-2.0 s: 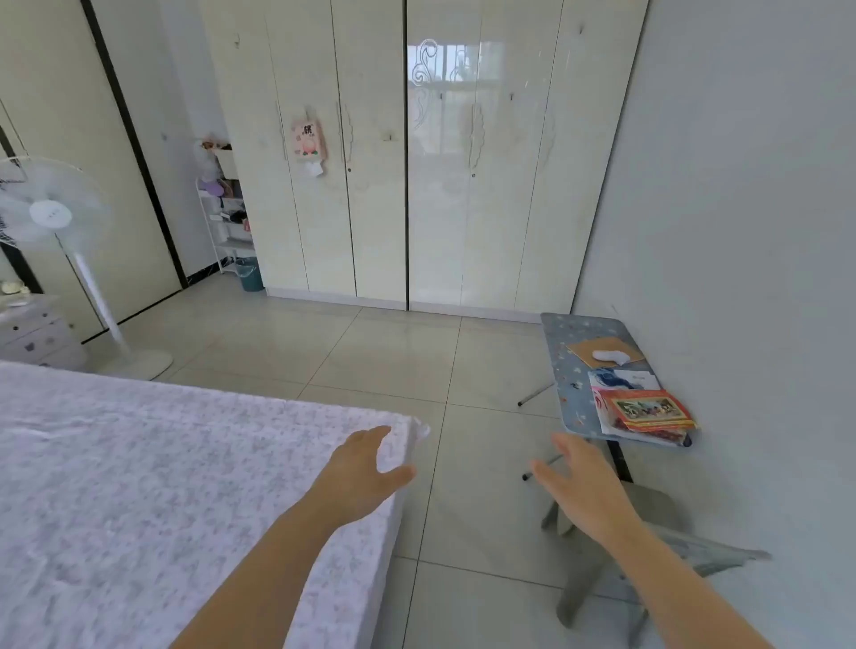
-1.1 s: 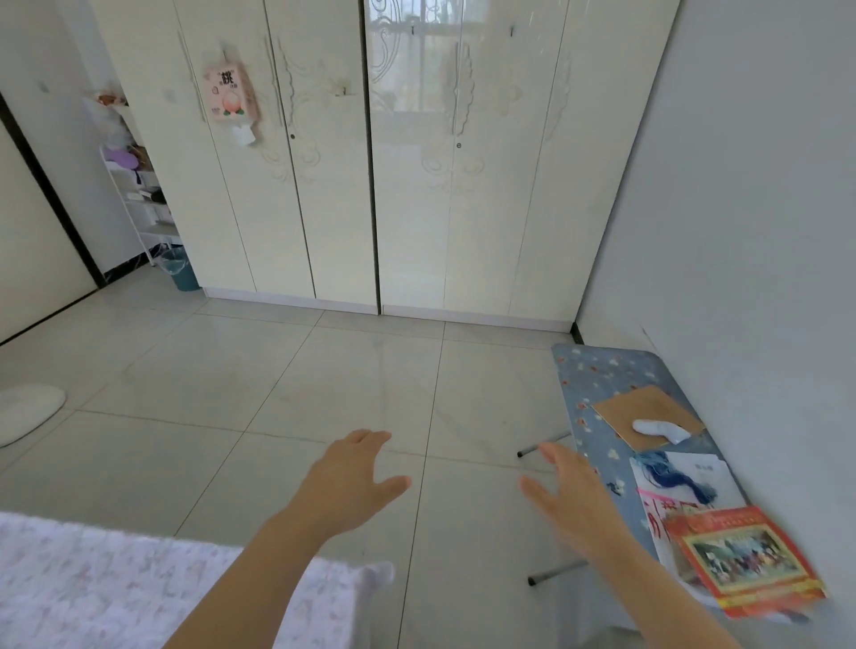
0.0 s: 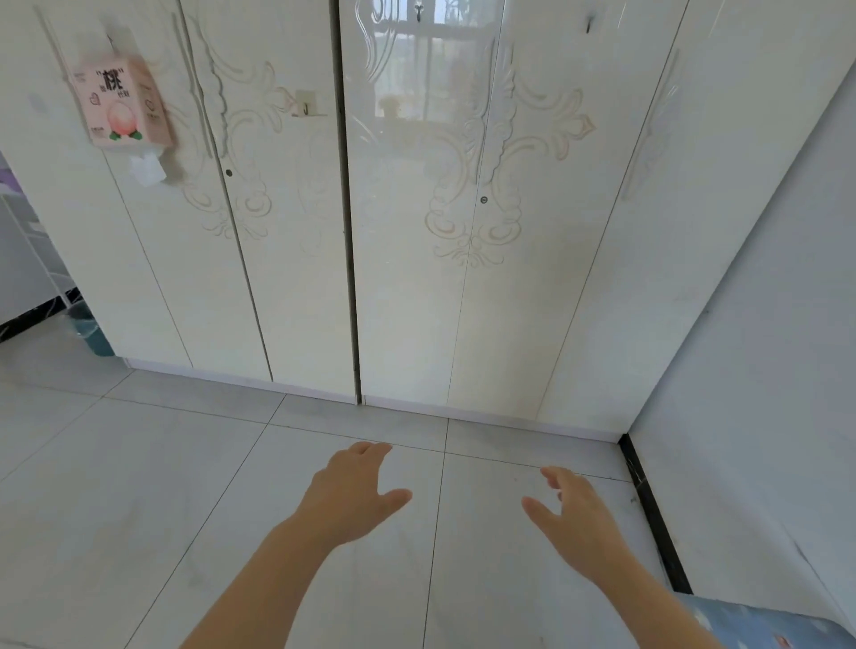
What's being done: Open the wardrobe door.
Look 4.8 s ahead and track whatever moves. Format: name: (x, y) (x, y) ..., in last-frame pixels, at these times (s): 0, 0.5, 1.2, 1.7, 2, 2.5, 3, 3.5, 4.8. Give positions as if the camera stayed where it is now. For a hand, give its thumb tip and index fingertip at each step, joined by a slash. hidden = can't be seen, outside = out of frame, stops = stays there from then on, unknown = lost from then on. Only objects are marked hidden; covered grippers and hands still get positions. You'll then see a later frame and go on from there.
cream wardrobe door with floral pattern: (564, 147) (564, 147) (564, 147) (564, 147) (563, 130) (555, 123) (559, 116) (586, 89) (697, 107)
left hand: (409, 483)/(390, 432) (400, 305)/(390, 284) (418, 196)/(417, 181) (462, 123)/(464, 102) (478, 113)/(482, 91) (479, 113)/(483, 90) (502, 109)/(517, 102) (545, 113)/(559, 90) (691, 157)/(710, 110)
right hand: (526, 496)/(540, 463) (465, 322)/(477, 311) (450, 216)/(464, 210) (485, 126)/(500, 109) (494, 108)/(515, 94) (513, 95)/(506, 108) (530, 92)/(526, 104) (568, 55)/(587, 41) (730, 95)/(743, 66)

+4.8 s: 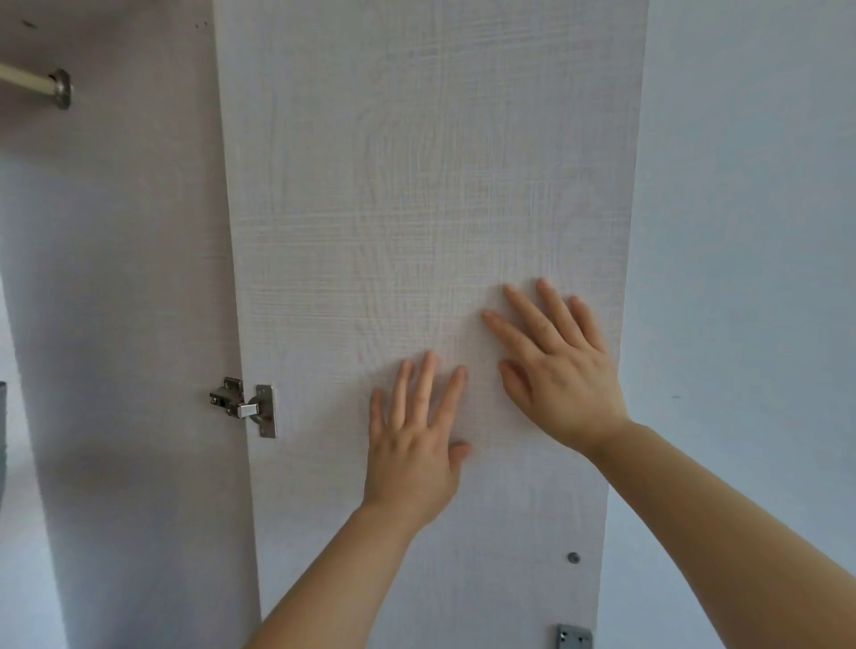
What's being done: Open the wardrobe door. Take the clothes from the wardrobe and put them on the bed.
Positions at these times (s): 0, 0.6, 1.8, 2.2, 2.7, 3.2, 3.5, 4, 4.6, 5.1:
left hand: (461, 452)/(451, 373) (258, 514)/(227, 433) unknown
right hand: (505, 355)/(495, 309) (330, 461)/(315, 417) unknown

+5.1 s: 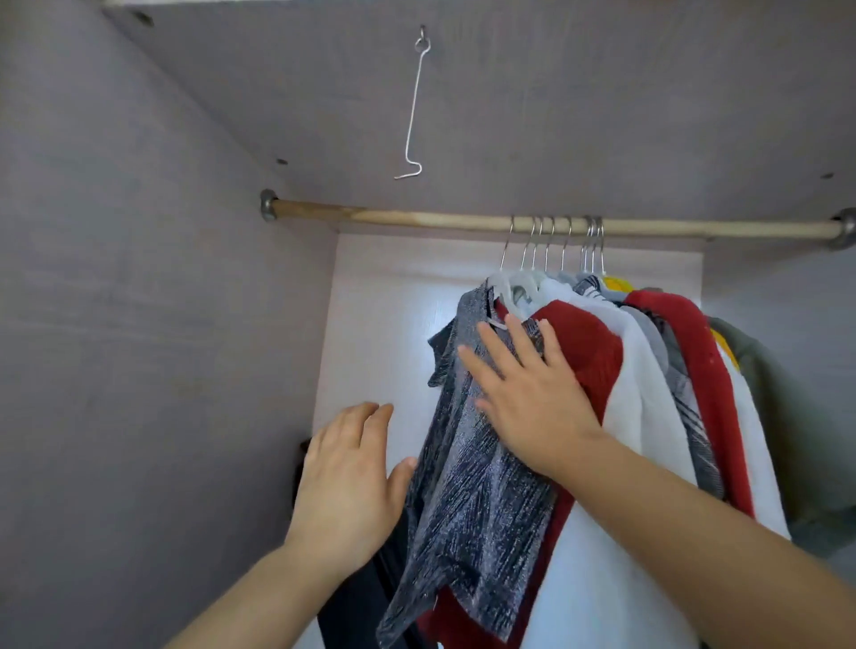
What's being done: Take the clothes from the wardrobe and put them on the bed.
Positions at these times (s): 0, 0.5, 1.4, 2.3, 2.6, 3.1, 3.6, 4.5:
dark gray speckled T-shirt on a hanger: (475, 482) (517, 451) (441, 412) hidden hidden hidden hidden hidden
left hand: (415, 447)/(391, 388) (462, 364)/(447, 315) (361, 280)/(350, 249) unknown
right hand: (470, 387)/(457, 331) (576, 347)/(583, 303) (459, 274)/(457, 247) outside unknown

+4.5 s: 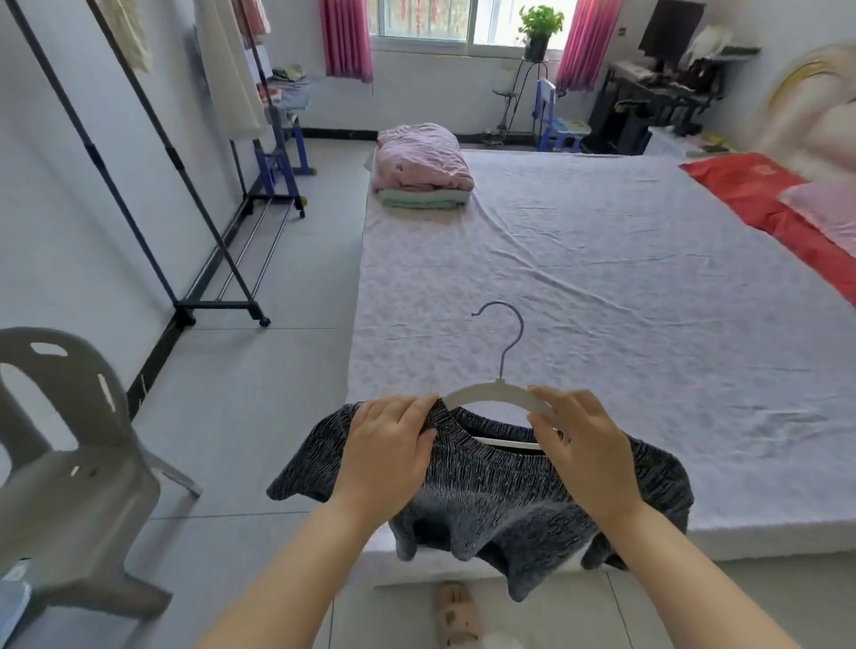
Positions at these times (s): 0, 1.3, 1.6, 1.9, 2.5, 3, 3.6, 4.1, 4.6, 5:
dark gray speckled T-shirt on a hanger: (488, 502) (438, 379) stops
left hand: (427, 434)/(430, 398) (332, 371)/(313, 349) outside unknown
right hand: (529, 421)/(527, 387) (375, 361)/(366, 343) (173, 542)/(142, 507) unknown

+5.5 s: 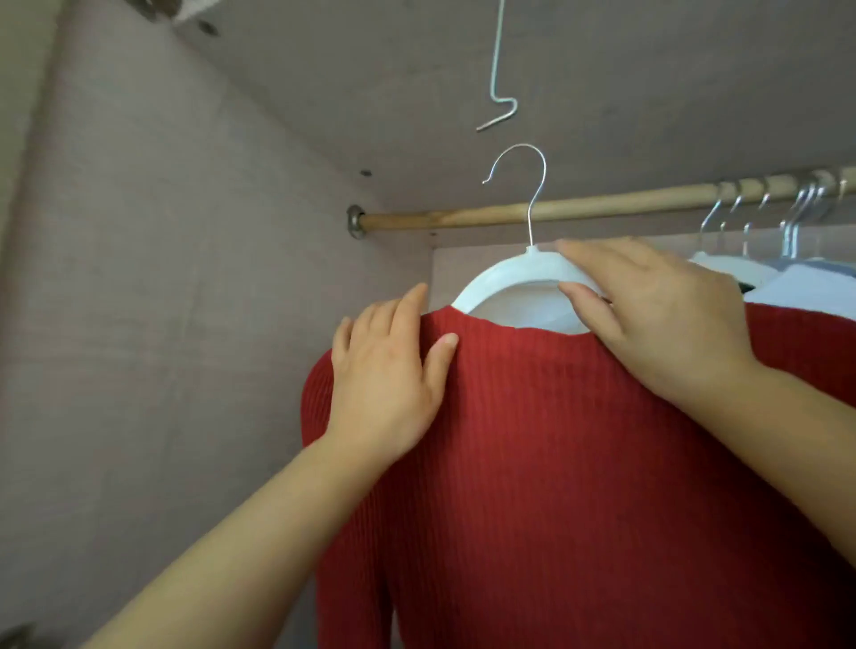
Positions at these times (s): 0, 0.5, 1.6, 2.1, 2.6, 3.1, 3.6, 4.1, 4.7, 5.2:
red ribbed sweater on a hanger: (575, 502) outside hidden hidden hidden hidden hidden hidden hidden hidden
left hand: (448, 326)/(419, 281) outside unknown
right hand: (567, 280)/(566, 244) outside/(133, 611) unknown

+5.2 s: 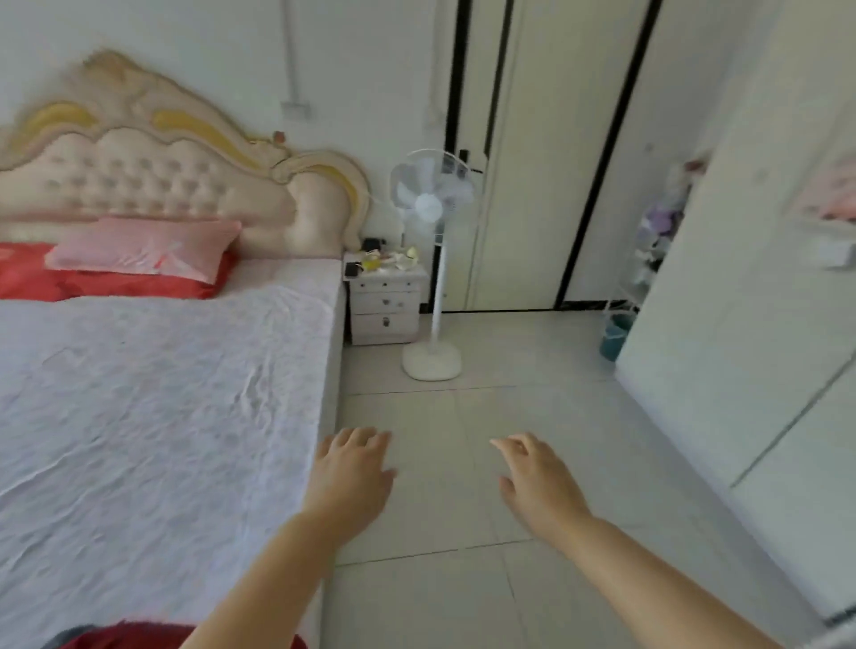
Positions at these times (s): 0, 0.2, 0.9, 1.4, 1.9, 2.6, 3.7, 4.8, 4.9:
left hand: (397, 455)/(391, 415) (601, 455)/(597, 415) outside outside unknown
right hand: (500, 469)/(490, 430) (711, 502)/(705, 459) outside outside unknown

